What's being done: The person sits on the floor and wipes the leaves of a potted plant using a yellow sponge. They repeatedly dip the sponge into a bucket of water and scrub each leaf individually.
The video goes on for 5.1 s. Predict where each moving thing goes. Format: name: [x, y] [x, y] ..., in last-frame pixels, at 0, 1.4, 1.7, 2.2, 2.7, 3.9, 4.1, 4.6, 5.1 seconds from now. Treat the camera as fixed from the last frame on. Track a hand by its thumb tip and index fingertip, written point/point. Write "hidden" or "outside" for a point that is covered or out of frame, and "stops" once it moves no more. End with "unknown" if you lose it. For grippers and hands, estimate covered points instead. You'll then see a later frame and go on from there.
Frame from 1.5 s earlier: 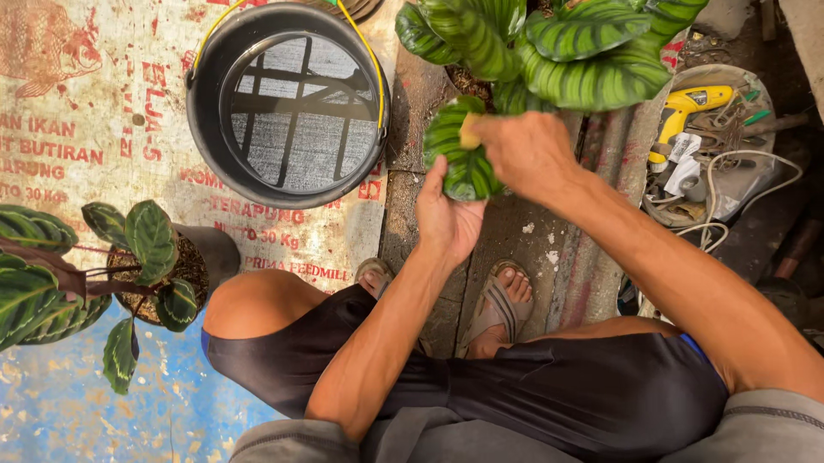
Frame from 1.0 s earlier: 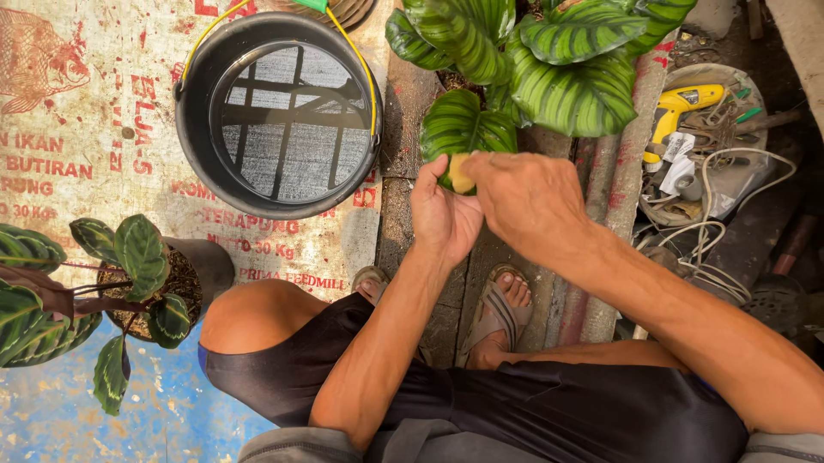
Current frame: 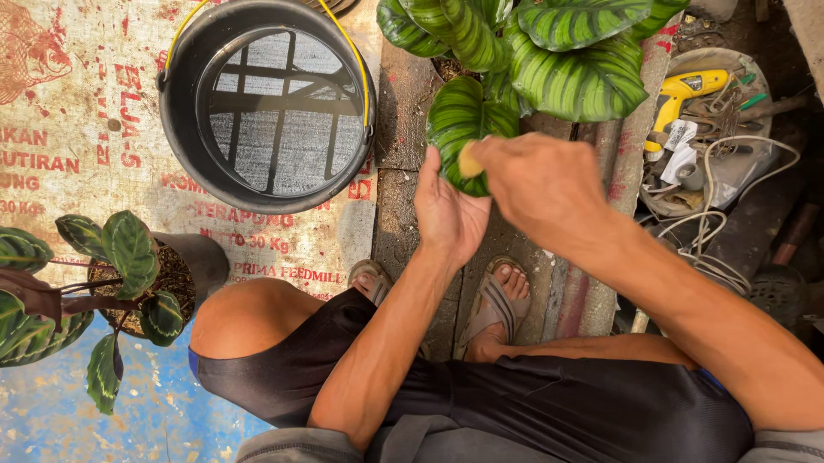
yellow sponge: [470, 159] [483, 160] [463, 165] [512, 201] hidden [556, 107] [552, 32] [518, 19] [501, 37]
potted plant with broad striped green leaves: [507, 49] [512, 57] [515, 57] [507, 54] [519, 45] [490, 23] [490, 23] [496, 11] [504, 11]
left hand: [432, 150]/[467, 136] [439, 151]/[463, 137] [429, 148]/[461, 136] [434, 141]/[467, 121] [443, 134]/[451, 114] [456, 116]/[481, 115] [464, 100]/[485, 78] [466, 65]/[467, 55] [488, 92]/[485, 76]
right hand: [489, 169]/[475, 150] [506, 170]/[494, 157] [485, 175]/[473, 167] [533, 199]/[518, 194] [569, 121]/[567, 113] [551, 88]/[542, 90] [553, 9]/[541, 10] [532, 15]/outside [514, 69]/[498, 53]

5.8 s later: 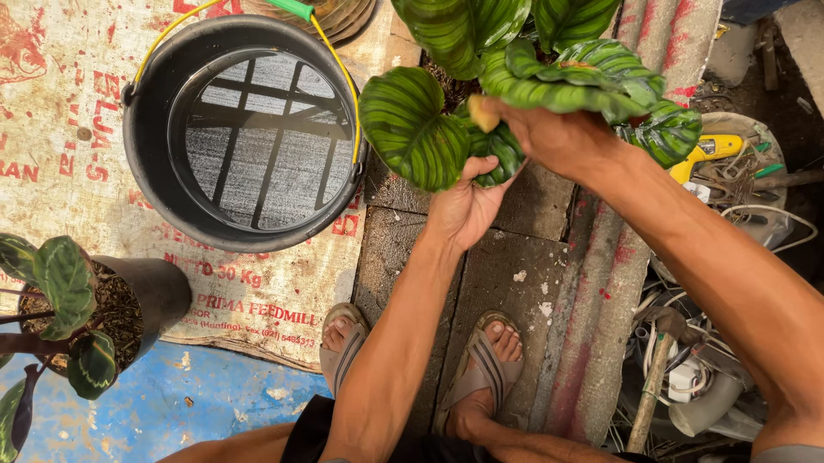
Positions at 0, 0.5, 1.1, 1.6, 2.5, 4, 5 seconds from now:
yellow sponge: [483, 113] [478, 127] [481, 112] [499, 131] [500, 173] [546, 213] [578, 136]
potted plant with broad striped green leaves: [507, 69] [505, 76] [502, 76] [499, 79] [504, 71] [507, 75] [576, 79]
left hand: [494, 158]/[495, 125] [438, 132]/[503, 112] [452, 132]/[491, 117] [457, 137]/[489, 117] [470, 134]/[495, 123] [488, 143]/[483, 129] [486, 154]/[510, 106]
right hand: [502, 112]/[491, 97] [496, 140]/[485, 111] [497, 112]/[490, 108] [519, 125]/[500, 104] [532, 170]/[517, 151] [567, 214]/[553, 202] [603, 136]/[606, 116]

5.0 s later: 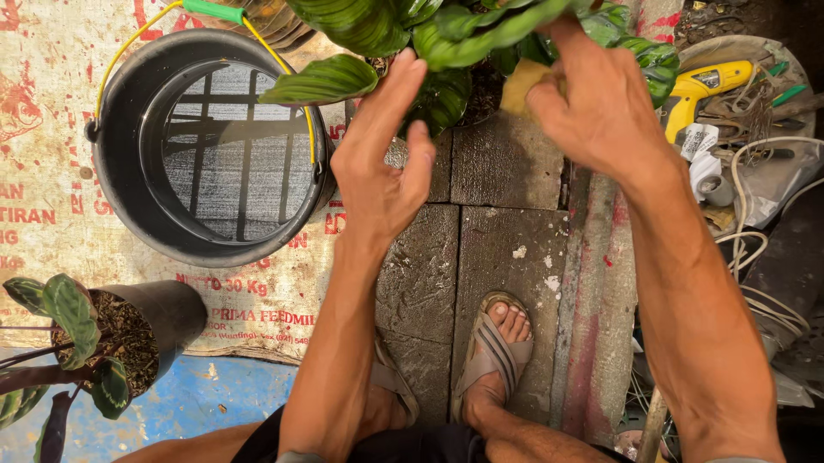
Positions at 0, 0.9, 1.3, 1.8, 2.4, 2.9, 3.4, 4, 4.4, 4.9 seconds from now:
yellow sponge: [523, 87] [506, 173] hidden hidden hidden hidden [465, 88] [420, 129] [407, 131] [506, 115]
potted plant with broad striped green leaves: [466, 26] [470, 46] [462, 43] [458, 54] [457, 56] [456, 55] [454, 54] [444, 52] [444, 44] outside
left hand: [416, 127]/[417, 71] [470, 117]/[458, 62] [426, 73]/[437, 92] [409, 69]/[436, 74] [389, 63]/[418, 60] [389, 64]/[422, 68] [399, 75]/[424, 58] [403, 81]/[428, 71] [397, 87]/[429, 79] [403, 83]/[416, 58]
right hand: [547, 82]/[551, 60] [502, 156]/[507, 118] [457, 122]/[464, 110] [464, 94]/[466, 95] [462, 108]/[462, 97] [470, 87]/[475, 77] [467, 86]/[476, 92] [429, 137]/[429, 123] [424, 140]/[417, 120] [528, 106]/[516, 83]

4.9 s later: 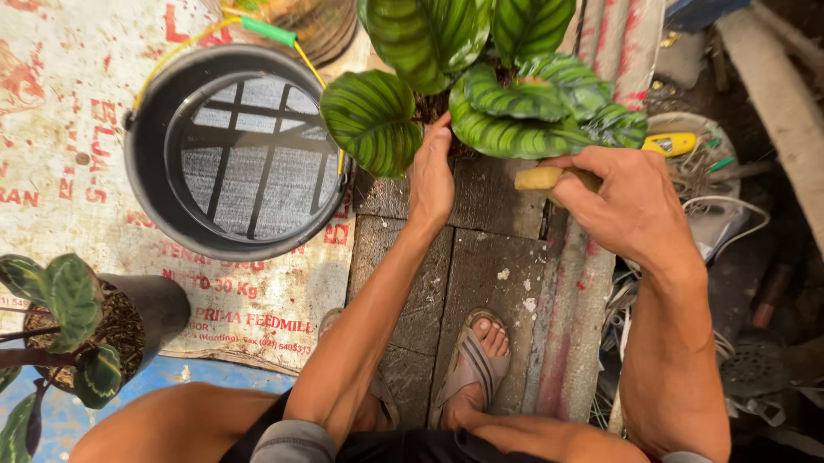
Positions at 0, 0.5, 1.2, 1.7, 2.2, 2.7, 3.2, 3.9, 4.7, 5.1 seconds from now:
yellow sponge: [541, 179] [562, 163] [489, 170] [450, 168] [573, 116] [478, 148] [456, 107] [505, 103] [466, 165] [464, 154]
potted plant with broad striped green leaves: [474, 71] [466, 59] [468, 49] [465, 61] [470, 64] [482, 68] [477, 67] [481, 69] [472, 66] [480, 71]
left hand: [443, 134]/[451, 114] [474, 142]/[473, 127] [413, 108]/[466, 99] [400, 106]/[454, 95] [450, 134]/[463, 116] [451, 177]/[452, 144] [458, 187]/[456, 129] [427, 155]/[446, 131] [393, 144]/[436, 124] [410, 152]/[450, 135]
right hand: [561, 176]/[549, 156] [584, 153]/[569, 147] [518, 150]/[503, 141] [477, 177]/[456, 155] [608, 126]/[578, 93] [493, 165]/[477, 132] [480, 112]/[477, 104] [528, 120]/[508, 107] [494, 176]/[474, 159] [493, 157]/[483, 131]

